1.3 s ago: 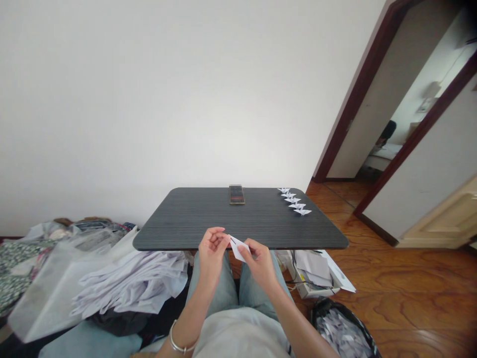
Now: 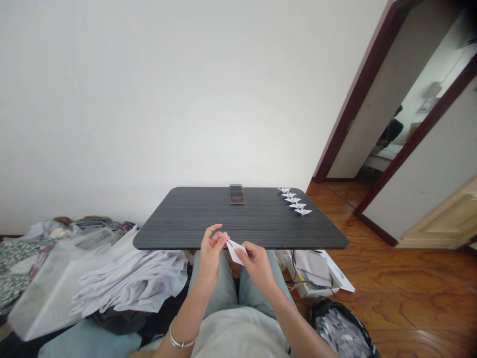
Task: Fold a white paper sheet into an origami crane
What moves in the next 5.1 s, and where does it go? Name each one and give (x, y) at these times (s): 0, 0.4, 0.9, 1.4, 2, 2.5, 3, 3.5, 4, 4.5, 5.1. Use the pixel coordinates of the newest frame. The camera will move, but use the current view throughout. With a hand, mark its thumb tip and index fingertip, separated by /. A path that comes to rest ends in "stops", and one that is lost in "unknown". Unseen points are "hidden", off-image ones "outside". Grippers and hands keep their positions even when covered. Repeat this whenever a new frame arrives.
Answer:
left hand: (227, 233)/(221, 227) (233, 237)/(223, 226) (219, 231)/(221, 226) (235, 239)/(231, 246) (233, 238)/(231, 247) (240, 244)/(237, 236) (237, 246)/(236, 244) (238, 246)/(239, 247) (239, 249)/(241, 247) (237, 248)/(237, 250) (238, 248)/(241, 248)
right hand: (236, 248)/(241, 260) (235, 248)/(240, 260) (238, 247)/(242, 260) (240, 246)/(244, 260) (237, 249)/(241, 259) (243, 243)/(246, 241) (242, 244)/(244, 246) (245, 244)/(243, 244) (245, 246)/(246, 247) (248, 244)/(246, 245) (246, 245)/(250, 247)

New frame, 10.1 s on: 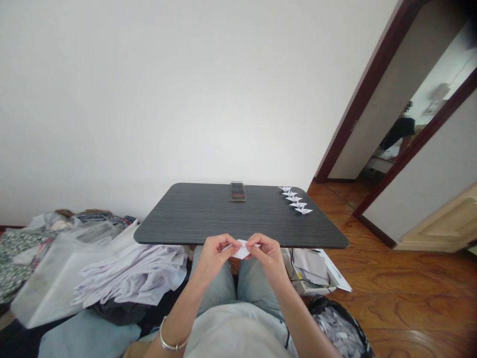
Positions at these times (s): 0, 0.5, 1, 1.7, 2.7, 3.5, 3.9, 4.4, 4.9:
left hand: (242, 247)/(241, 250) (239, 241)/(235, 238) (241, 247)/(238, 247) (241, 244)/(239, 246) (243, 243)/(234, 242) stops

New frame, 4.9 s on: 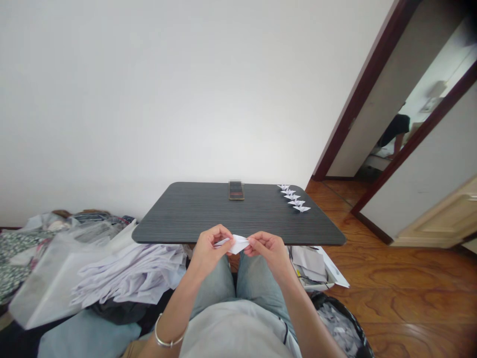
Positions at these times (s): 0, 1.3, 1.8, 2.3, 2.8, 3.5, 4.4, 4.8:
left hand: (238, 242)/(232, 243) (241, 242)/(245, 241) (240, 247)/(243, 236) (235, 243)/(239, 242) (234, 245)/(242, 244) (235, 240)/(240, 239) (235, 236)/(233, 234) (234, 233)/(233, 236)

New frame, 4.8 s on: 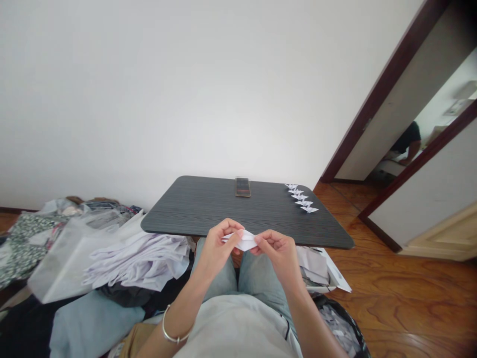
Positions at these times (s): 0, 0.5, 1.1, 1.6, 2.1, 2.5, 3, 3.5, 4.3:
right hand: (254, 237)/(253, 243) (253, 236)/(253, 243) (254, 235)/(254, 244) (261, 238)/(258, 241) (262, 235)/(255, 239) (265, 232)/(261, 235) (260, 237)/(259, 238) (263, 235)/(258, 236) (260, 233)/(258, 237)

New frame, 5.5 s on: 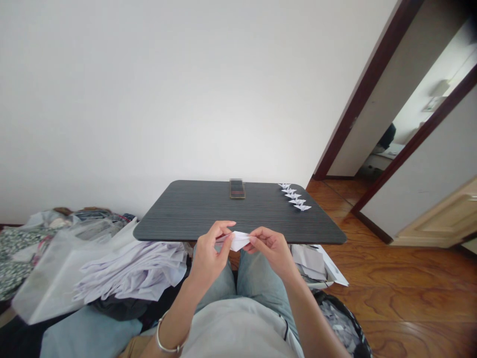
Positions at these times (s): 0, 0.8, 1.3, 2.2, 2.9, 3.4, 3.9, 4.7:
right hand: (248, 238)/(247, 241) (254, 235)/(246, 238) (244, 237)/(245, 241) (247, 236)/(242, 239) (246, 238)/(244, 241) (250, 232)/(246, 237) (237, 244)/(238, 247) (242, 237)/(246, 234)

